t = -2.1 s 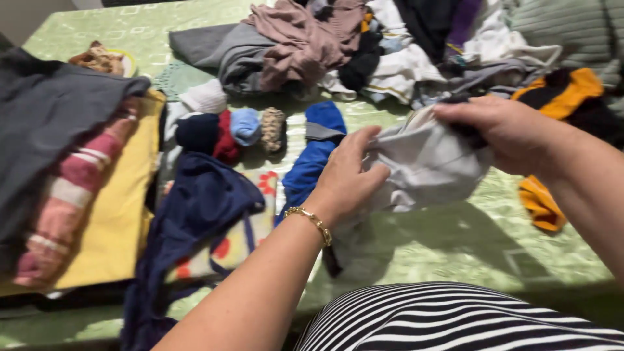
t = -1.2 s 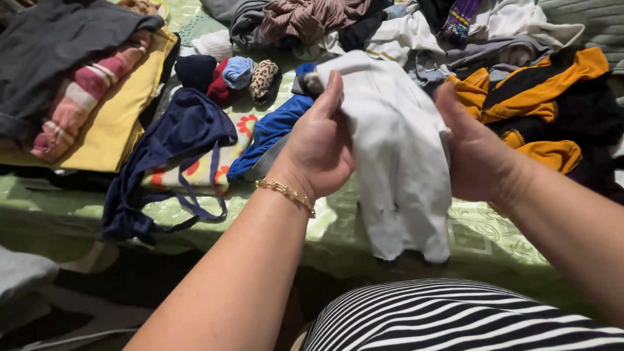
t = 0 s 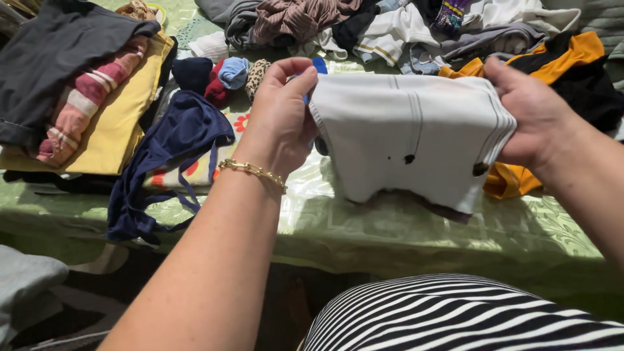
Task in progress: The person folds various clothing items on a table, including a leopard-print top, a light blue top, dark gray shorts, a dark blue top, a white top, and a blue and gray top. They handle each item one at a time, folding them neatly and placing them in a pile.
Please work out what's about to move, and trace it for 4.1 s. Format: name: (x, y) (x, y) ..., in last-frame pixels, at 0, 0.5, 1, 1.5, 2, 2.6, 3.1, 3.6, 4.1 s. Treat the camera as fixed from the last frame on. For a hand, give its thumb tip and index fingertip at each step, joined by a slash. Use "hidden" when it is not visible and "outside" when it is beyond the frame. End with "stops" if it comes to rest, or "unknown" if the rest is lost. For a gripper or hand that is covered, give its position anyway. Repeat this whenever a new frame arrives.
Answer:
white boxer briefs with dark waistband: (409, 141) (404, 139) (397, 69) (370, 138) (381, 153) stops
blue briefs with gray waistband: (318, 68) (318, 68) (318, 68) (318, 68) (318, 68) (269, 106) (268, 105) (265, 69) (339, 70)
left hand: (314, 66)/(310, 62) (321, 75)/(309, 67) (321, 85)/(310, 52) (332, 172)/(330, 146) (335, 182)/(338, 170) (277, 162)/(278, 147) (226, 120)/(236, 109) (203, 38)/(206, 26) (233, 80)/(245, 65)
right hand: (484, 57)/(431, 84) (472, 78)/(463, 66) (483, 80)/(479, 68) (405, 147)/(400, 127) (334, 141)/(336, 112) (317, 90)/(325, 81) (339, 23)/(343, 30) (399, 6)/outside (487, 33)/(488, 16)

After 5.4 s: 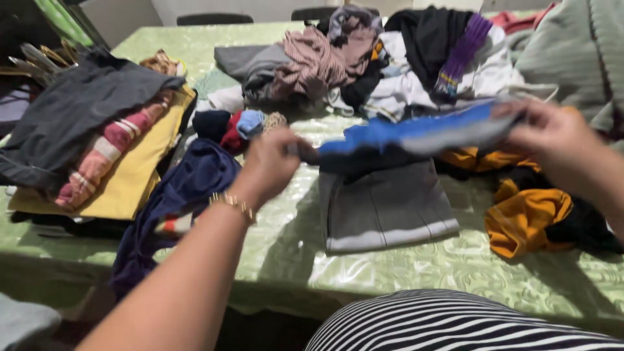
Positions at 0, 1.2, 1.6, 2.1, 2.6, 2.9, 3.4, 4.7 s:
white boxer briefs with dark waistband: (385, 205) (385, 205) (385, 205) (385, 205) (385, 205) (385, 205) (385, 205) (318, 188)
blue briefs with gray waistband: (409, 138) (389, 202) (391, 189) (383, 186) (393, 167) (427, 135) (400, 178) (297, 140)
left hand: (293, 151)/(309, 149) (294, 246)/(301, 239) (300, 172)/(299, 177) (386, 218)/(351, 169) (366, 175)/(355, 131) (397, 122)/(359, 74) (352, 177)/(341, 149) (290, 155)/(295, 136)
right hand: (504, 131)/(494, 117) (515, 210)/(501, 198) (496, 150)/(495, 166) (414, 188)/(429, 165) (411, 177)/(414, 160) (435, 123)/(411, 140) (397, 145)/(394, 138) (319, 173)/(330, 138)

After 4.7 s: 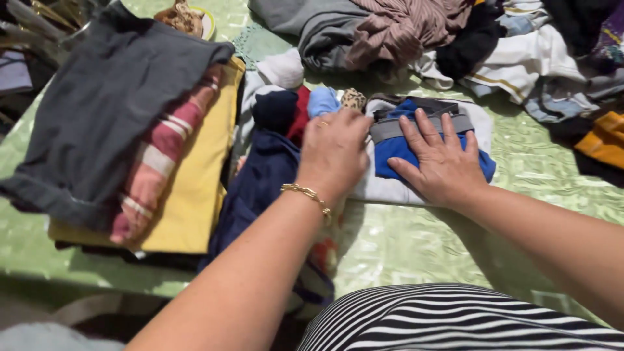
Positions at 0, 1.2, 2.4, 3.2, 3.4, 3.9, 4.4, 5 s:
white boxer briefs with dark waistband: (392, 185) (377, 175) (377, 175) (377, 175) (377, 175) (362, 139) (373, 107) (341, 158)
blue briefs with gray waistband: (409, 144) (386, 119) (386, 119) (386, 119) (386, 119) (392, 107) (359, 133) (267, 106)
navy rolled socks: (274, 110) hidden (377, 128) (366, 114) (367, 118) (373, 121) (326, 143) (256, 132)
red rolled socks: (299, 115) (299, 115) (298, 97) (296, 75) stops
light blue rolled socks: (323, 101) hidden (321, 89) (320, 65) stops
leopard-print rolled socks: (353, 100) hidden (347, 104) (351, 81) stops
navy strappy top: (255, 185) (255, 185) (255, 185) (255, 185) (255, 185) (278, 185) (253, 210) (239, 220)
left hand: (365, 147)/(372, 122) (353, 83)/(350, 32) (357, 136)/(342, 87) (341, 111)/(341, 68) (343, 111)/(340, 60) (341, 158)/(327, 152) (327, 173)/(315, 170) (299, 175)/(288, 168)
right hand: (392, 165)/(406, 118) (399, 158)/(409, 118) (384, 183)/(391, 119) (379, 168)/(383, 105) (379, 166)/(383, 104) (382, 168)/(386, 98) (350, 177)/(333, 122) (289, 158)/(252, 109)

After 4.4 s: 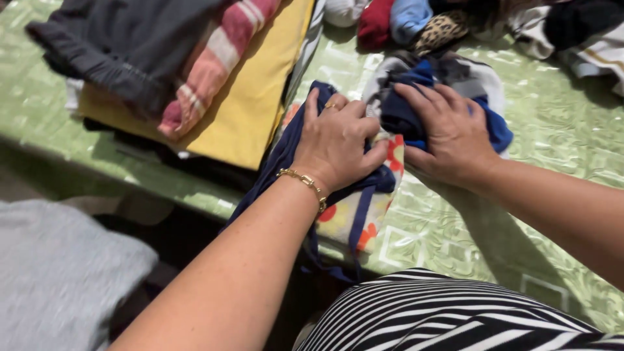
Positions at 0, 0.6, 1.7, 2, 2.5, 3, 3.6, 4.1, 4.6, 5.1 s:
white boxer briefs with dark waistband: (468, 83) (397, 135) (459, 132) stops
blue briefs with gray waistband: (458, 112) (334, 48) (414, 83) stops
pink ribbed garment: outside outside outside outside outside (545, 11) (544, 52) stops
navy rolled socks: (400, 112) (312, 76) (371, 68) stops
navy strappy top: (312, 171) (293, 175) (334, 152) stops
left hand: (387, 146)/(372, 139) (357, 140)/(346, 129) (506, 136)/(515, 110) (505, 111)/(502, 89) (510, 70)/(506, 44) (531, 105)/(512, 89) outside (478, 141)/(463, 134) (456, 143)/(440, 136) (592, 228)/(600, 207)
right hand: (402, 156)/(405, 88) (338, 116)/(311, 46) (493, 94)/(500, 52) (493, 37)/(505, 1) (556, 154)/(520, 141) outside outside outside outside outside

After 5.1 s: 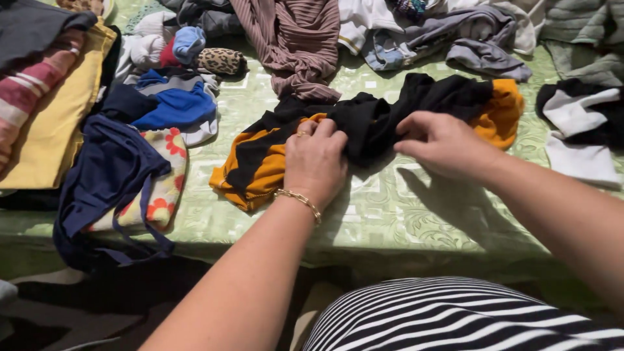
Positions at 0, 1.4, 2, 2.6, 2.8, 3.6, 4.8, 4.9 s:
black and orange shirt: (371, 132) (270, 141) (309, 213) outside outside outside outside outside
left hand: (351, 160)/(342, 141) (224, 100)/(254, 102) (288, 177)/(315, 178) (202, 302)/(249, 292) (177, 321)/(224, 309) (156, 311)/(200, 314) (153, 292)/(165, 283) (148, 304)/(166, 291)
right hand: (402, 143)/(402, 129) (365, 143)/(347, 148) (400, 245)/(379, 271) outside/(541, 336) outside/(583, 340) outside outside/(605, 341) outside/(619, 346)

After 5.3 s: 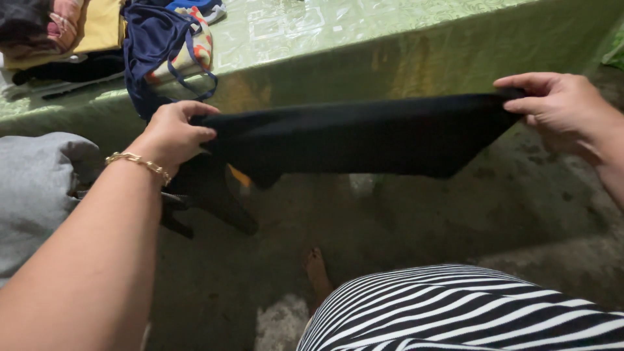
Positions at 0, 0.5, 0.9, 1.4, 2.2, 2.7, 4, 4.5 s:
black and orange shirt: (361, 138) (370, 143) (399, 184) (421, 167) (371, 164) (398, 127) (343, 74) (381, 67)
left hand: (214, 136)/(219, 116) (236, 105)/(229, 117) (370, 133)/(382, 123) (430, 116)/(429, 104) (386, 76)/(384, 73) outside/(348, 4) (259, 39)/(253, 35) (354, 42)/(330, 54)
right hand: (509, 106)/(501, 85) (507, 95)/(513, 104) (426, 119)/(426, 128) (455, 109)/(442, 92) (398, 165)/(397, 156) (408, 55)/(398, 67) outside (378, 27)/(375, 20)

